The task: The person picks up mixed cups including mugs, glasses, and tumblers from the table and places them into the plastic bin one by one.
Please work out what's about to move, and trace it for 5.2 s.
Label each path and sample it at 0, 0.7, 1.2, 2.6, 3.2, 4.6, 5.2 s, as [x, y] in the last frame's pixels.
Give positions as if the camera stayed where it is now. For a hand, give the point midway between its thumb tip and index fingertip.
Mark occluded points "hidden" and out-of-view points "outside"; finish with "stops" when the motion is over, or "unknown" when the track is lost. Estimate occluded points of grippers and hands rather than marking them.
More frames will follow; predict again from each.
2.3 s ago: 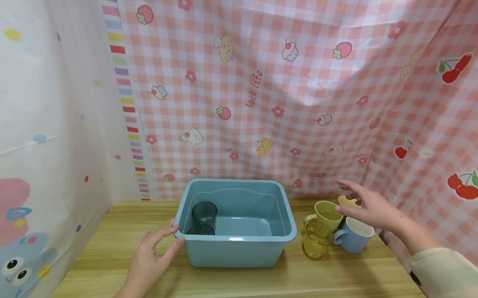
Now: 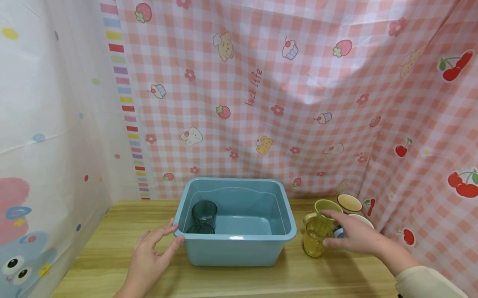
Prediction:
translucent yellow glass: [316, 238] [316, 238] [315, 238] [313, 240] [314, 239] [325, 200] [317, 187]
right hand: [315, 223] [309, 228] [306, 227] [304, 228] [306, 224] [316, 188] [309, 176]

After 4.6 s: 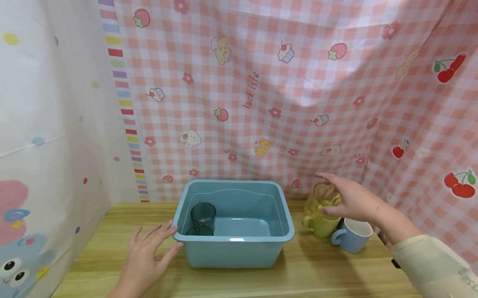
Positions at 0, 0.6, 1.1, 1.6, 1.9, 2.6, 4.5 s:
translucent yellow glass: [322, 201] [313, 188] [302, 184] [289, 186] [286, 186] [281, 191] [257, 197]
right hand: [314, 189] [306, 177] [294, 173] [285, 175] [281, 176] [276, 181] [249, 188]

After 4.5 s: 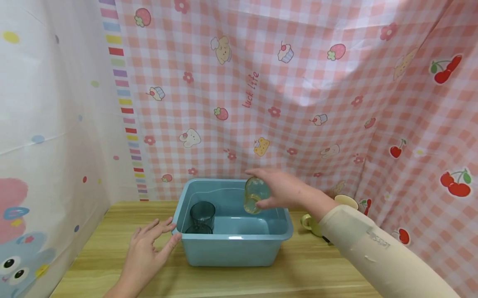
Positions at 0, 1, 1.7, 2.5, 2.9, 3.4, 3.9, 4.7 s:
translucent yellow glass: [256, 195] [245, 207] [241, 213] [236, 218] [232, 220] [230, 221] [229, 223] [225, 226]
right hand: [248, 187] [238, 197] [233, 204] [228, 210] [225, 211] [223, 213] [223, 215] [221, 220]

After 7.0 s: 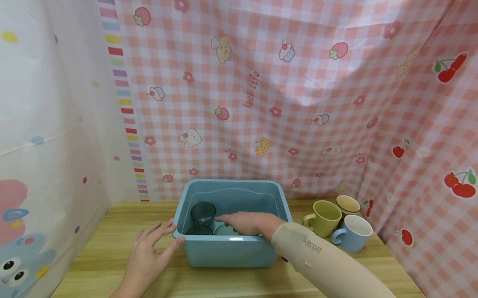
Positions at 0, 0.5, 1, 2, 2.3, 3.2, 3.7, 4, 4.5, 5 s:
right hand: [220, 220] [225, 219] [233, 212] [274, 167] [293, 162] [327, 181] [321, 205] [309, 214] [298, 215] [298, 215]

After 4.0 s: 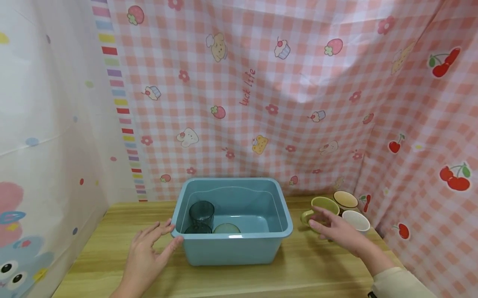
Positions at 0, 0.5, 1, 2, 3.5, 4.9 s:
olive green mug: [323, 210] [323, 210] [324, 211] [317, 211] [313, 214] [310, 213]
right hand: [307, 211] [296, 212] [296, 212] [299, 226] [312, 227] [316, 224]

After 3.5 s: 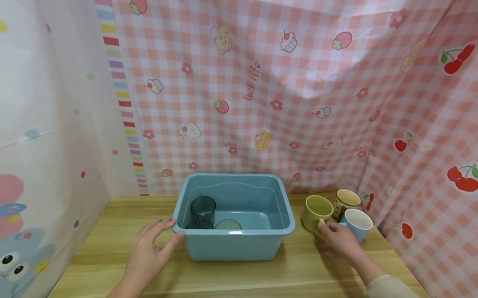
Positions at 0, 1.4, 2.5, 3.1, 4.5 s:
olive green mug: [317, 213] [314, 211] [313, 209] [317, 198] [322, 163]
right hand: [314, 225] [318, 222] [318, 218] [322, 210] [329, 174]

